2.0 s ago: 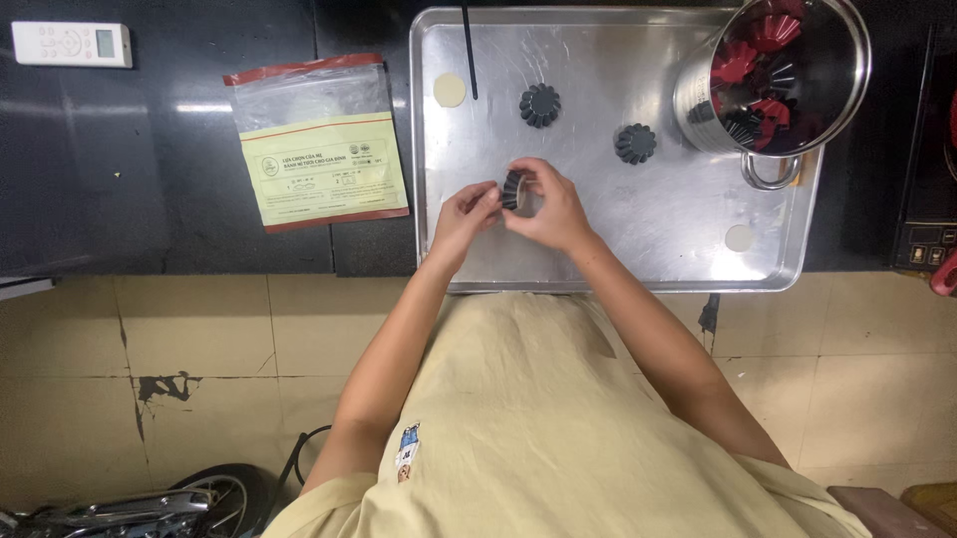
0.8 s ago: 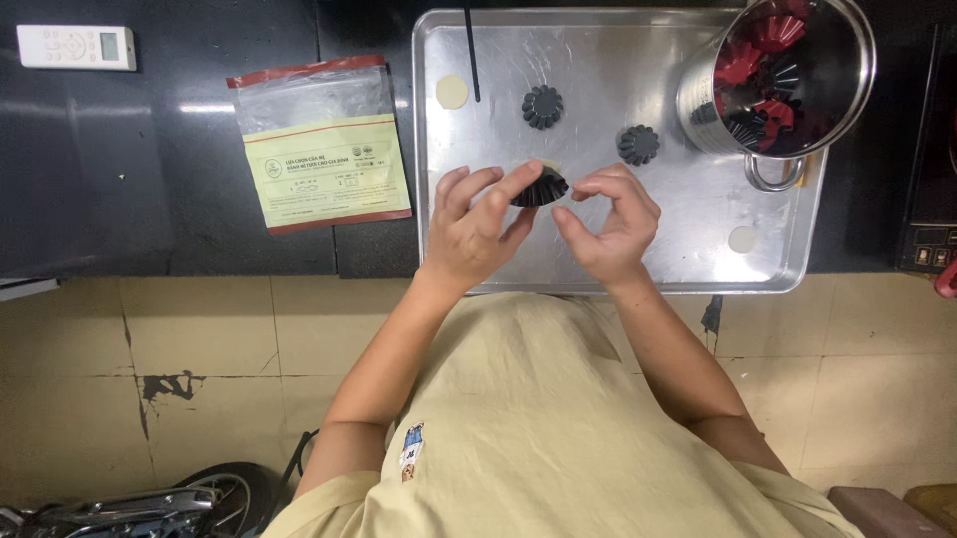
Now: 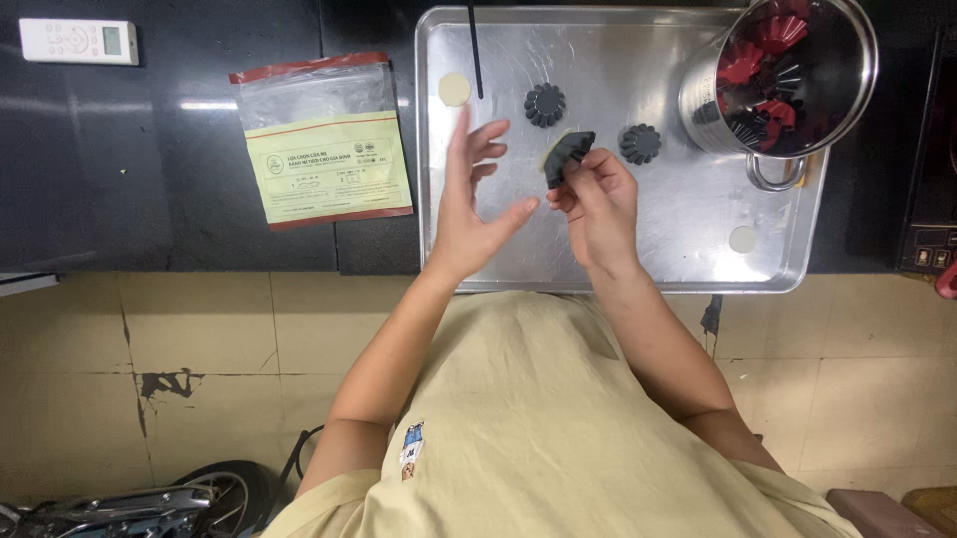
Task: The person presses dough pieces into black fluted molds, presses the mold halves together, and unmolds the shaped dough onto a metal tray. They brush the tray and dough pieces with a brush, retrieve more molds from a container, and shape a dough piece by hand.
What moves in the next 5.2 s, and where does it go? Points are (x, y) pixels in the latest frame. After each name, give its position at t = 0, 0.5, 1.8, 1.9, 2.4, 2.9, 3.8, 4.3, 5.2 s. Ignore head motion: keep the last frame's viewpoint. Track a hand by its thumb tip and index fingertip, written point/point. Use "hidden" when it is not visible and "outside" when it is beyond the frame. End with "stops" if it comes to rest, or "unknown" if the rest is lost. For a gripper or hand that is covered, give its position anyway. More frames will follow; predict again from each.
black fluted mold: (568, 157) (553, 177) (553, 179) (553, 177) (552, 172) (546, 172) (527, 170) (530, 185) (481, 185)
round pale dough piece: (550, 148) (548, 155) (548, 157) (546, 155) (552, 154) (546, 158) (549, 155) (549, 188) (492, 179)
left hand: (534, 207)/(464, 111) (522, 182)/(533, 165) (516, 177)/(528, 164) (495, 168)/(524, 150) (504, 184)/(518, 157) (525, 184)/(519, 173) (513, 176)/(508, 183) (535, 197)/(551, 188) (466, 183)/(491, 174)
right hand: (574, 162)/(578, 164) (570, 169)/(576, 164) (568, 171)/(576, 169) (569, 168)/(577, 166) (582, 174)/(587, 167) (570, 176)/(574, 170) (547, 221)/(599, 150) (536, 215)/(560, 133) (536, 135)/(556, 75)

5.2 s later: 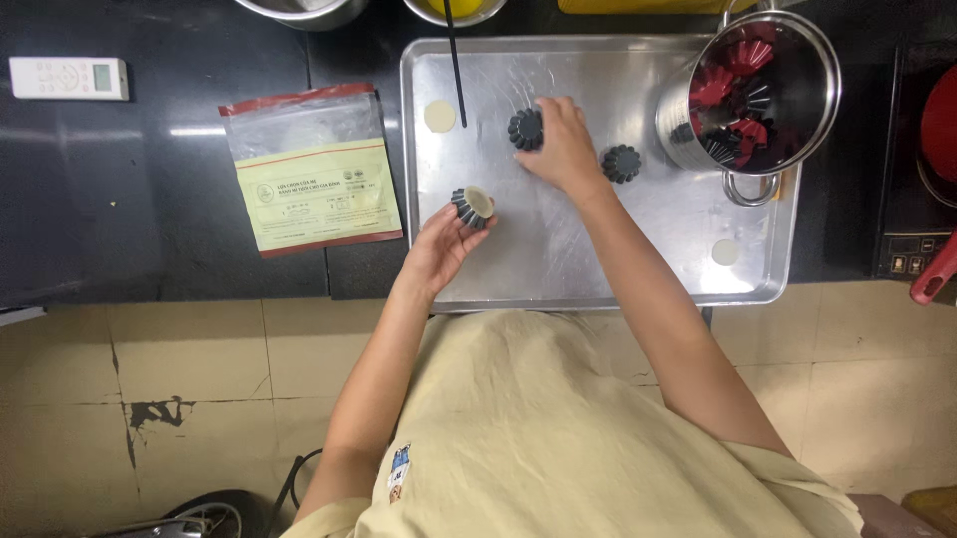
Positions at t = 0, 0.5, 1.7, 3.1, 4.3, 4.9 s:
black fluted mold: (468, 208) (458, 193) (553, 212) hidden (578, 251) (571, 257)
black fluted mold: (526, 129) (519, 140) (575, 213) (559, 186) (578, 267) (571, 273)
left hand: (453, 207)/(478, 197) (455, 201)/(453, 178) (557, 261)/(554, 168) (548, 221)/(546, 166) (553, 284)/(552, 249) (567, 300)/(562, 263)
right hand: (521, 158)/(537, 100) (510, 164)/(509, 132) (565, 251)/(569, 178) (542, 217)/(574, 161) (587, 284)/(594, 259) (581, 287)/(588, 266)

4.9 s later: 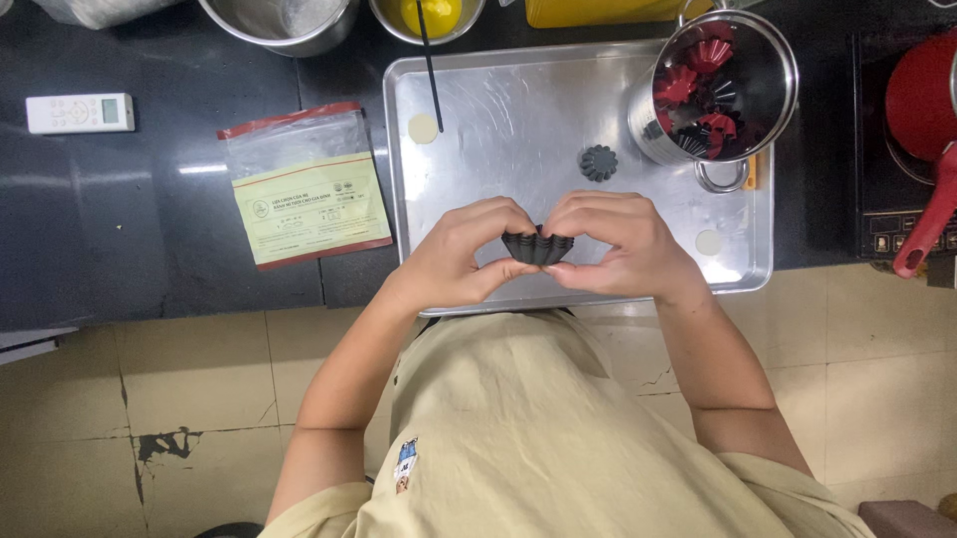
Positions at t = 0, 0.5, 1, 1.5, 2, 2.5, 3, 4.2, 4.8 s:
black fluted mold: (538, 236) hidden hidden hidden hidden (591, 204) (613, 214) (541, 292) (549, 295)
black fluted mold: (538, 250) (534, 242) (525, 220) (524, 229) (521, 230) (507, 223) (509, 237) (517, 223) (514, 226)
left hand: (538, 277)/(530, 242) (536, 270)/(534, 231) (518, 250)/(539, 185) (528, 253)/(537, 193) (525, 252)/(531, 196) (473, 231)/(533, 190) (462, 247)/(542, 201) (490, 258)/(532, 183) (490, 270)/(525, 181)
right hand: (551, 265)/(555, 242) (549, 259)/(549, 236) (540, 268)/(539, 209) (545, 259)/(531, 214) (541, 260)/(524, 214) (588, 240)/(608, 166) (608, 260)/(636, 175) (560, 321)/(534, 268) (567, 333)/(546, 263)

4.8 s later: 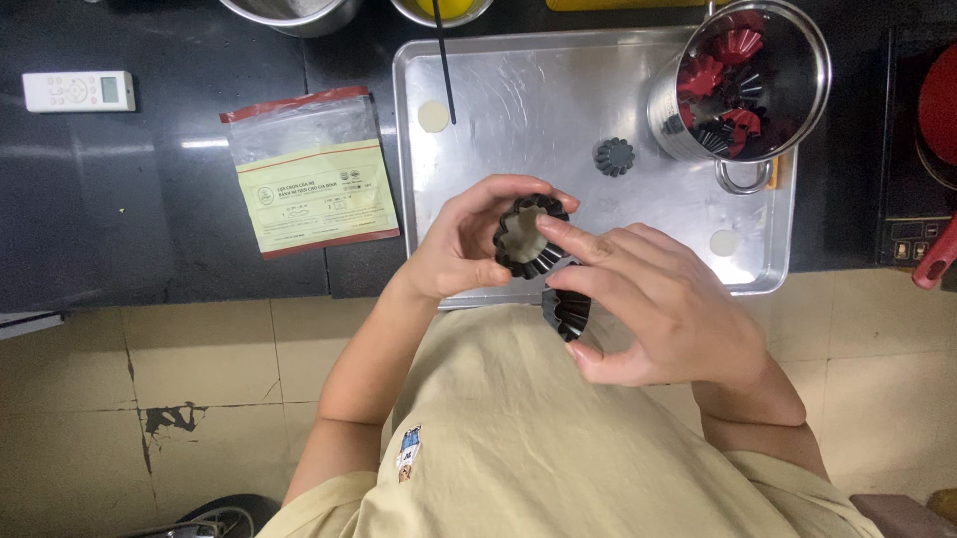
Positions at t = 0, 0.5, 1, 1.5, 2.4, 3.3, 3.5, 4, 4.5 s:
black fluted mold: (565, 311) (589, 192) (570, 200) hidden hidden hidden hidden hidden hidden
black fluted mold: (531, 236) (512, 172) (532, 164) (558, 187) (555, 197) (553, 197) (550, 199) stops
round pale dough piece: (523, 235) (508, 174) (530, 164) (554, 186) (557, 194) (555, 194) (552, 195) (553, 194) (549, 201)
left hand: (505, 282)/(543, 188) (514, 213)/(498, 129) (541, 204)/(500, 149) (537, 203)/(541, 152) (551, 193)/(556, 169) (550, 194)/(552, 168) (548, 200)/(551, 175) (549, 202)/(551, 165) (530, 206)/(544, 175)
right hand: (581, 346)/(564, 279) (582, 225)/(588, 175) (557, 217)/(575, 141) (550, 211)/(557, 147) (549, 215)/(556, 161) (548, 217)/(553, 160) (546, 223)/(551, 163) stops

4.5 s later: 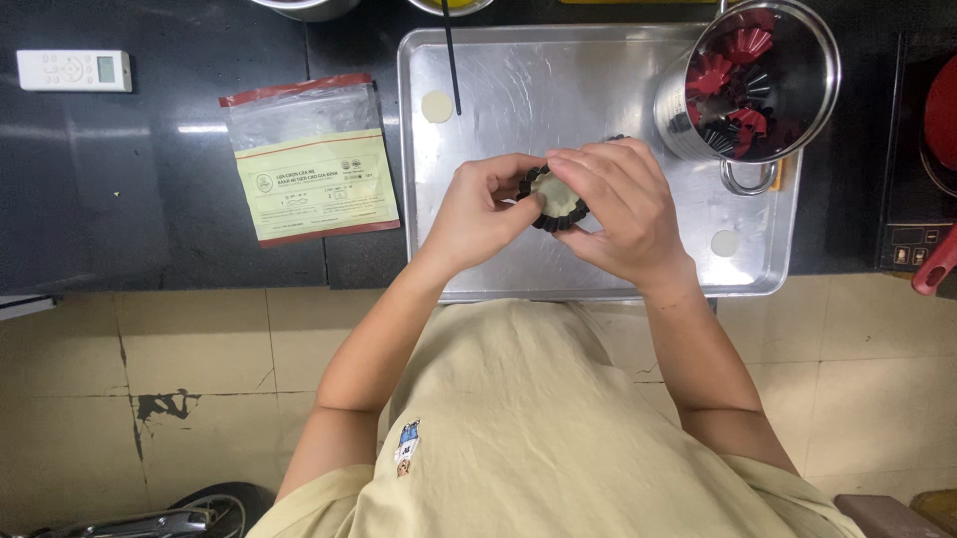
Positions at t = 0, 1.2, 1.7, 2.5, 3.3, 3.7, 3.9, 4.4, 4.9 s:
black fluted mold: hidden (562, 195) (560, 202) (540, 207) hidden hidden hidden hidden hidden
black fluted mold: (553, 199) (537, 189) (543, 202) (530, 207) (571, 88) (579, 85) stops
black fluted mold: (618, 139) (618, 139) (618, 139) (618, 139) (618, 139) (636, 160) (606, 167) (585, 155) (616, 188)
left hand: (535, 201)/(550, 169) (541, 218)/(542, 153) (549, 244)/(551, 162) (533, 225)/(532, 190) (570, 122)/(564, 53) (608, 186)/(630, 146) (582, 195)/(597, 153) (575, 152)/(574, 144) (593, 189)/(604, 171)
right hand: (552, 215)/(556, 164) (562, 232)/(576, 165) (560, 236)/(568, 174) (533, 244)/(542, 184) (710, 235)/(747, 221) (774, 143)/(794, 130) (740, 106)/(750, 88) (680, 90)/(711, 46) (613, 219)/(613, 169)

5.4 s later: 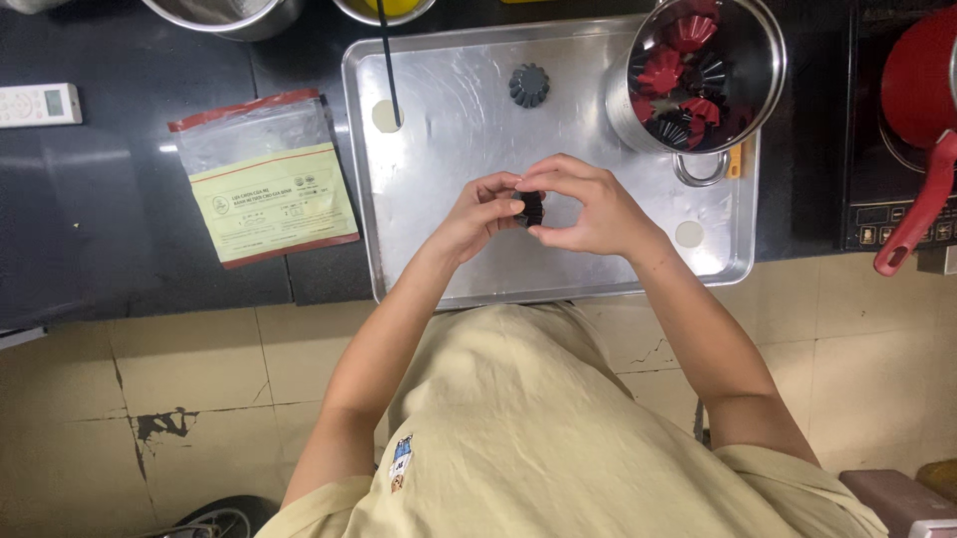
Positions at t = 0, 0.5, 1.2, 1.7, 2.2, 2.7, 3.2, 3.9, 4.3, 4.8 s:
black fluted mold: (522, 208) (511, 202) (505, 203) (501, 206) (507, 206) (480, 167) (482, 155) stops
black fluted mold: (534, 208) (519, 201) (516, 203) (510, 206) (513, 204) (546, 235) (558, 187) (546, 189) (538, 190) (538, 190)
black-handled pastry brush: (387, 52) (387, 52) (387, 52) (387, 52) (387, 52) (387, 52) (385, 45) (442, 6) (488, 25) (474, 58)
left hand: (518, 204)/(528, 186) (508, 194)/(520, 180) (504, 204)/(517, 185) (504, 208)/(513, 193) (502, 209)/(515, 192) (500, 174)/(494, 150) (407, 122)/(422, 125) (403, 137)/(401, 127) (386, 127)/(380, 108) (401, 122)/(389, 113)
right hand: (537, 233)/(522, 191) (520, 218)/(507, 185) (517, 217)/(502, 184) (513, 217)/(499, 189) (516, 209)/(503, 184) (546, 240)/(548, 199) (565, 174)/(568, 178) outside (482, 15)/(475, 10) (469, 53)/(464, 44)

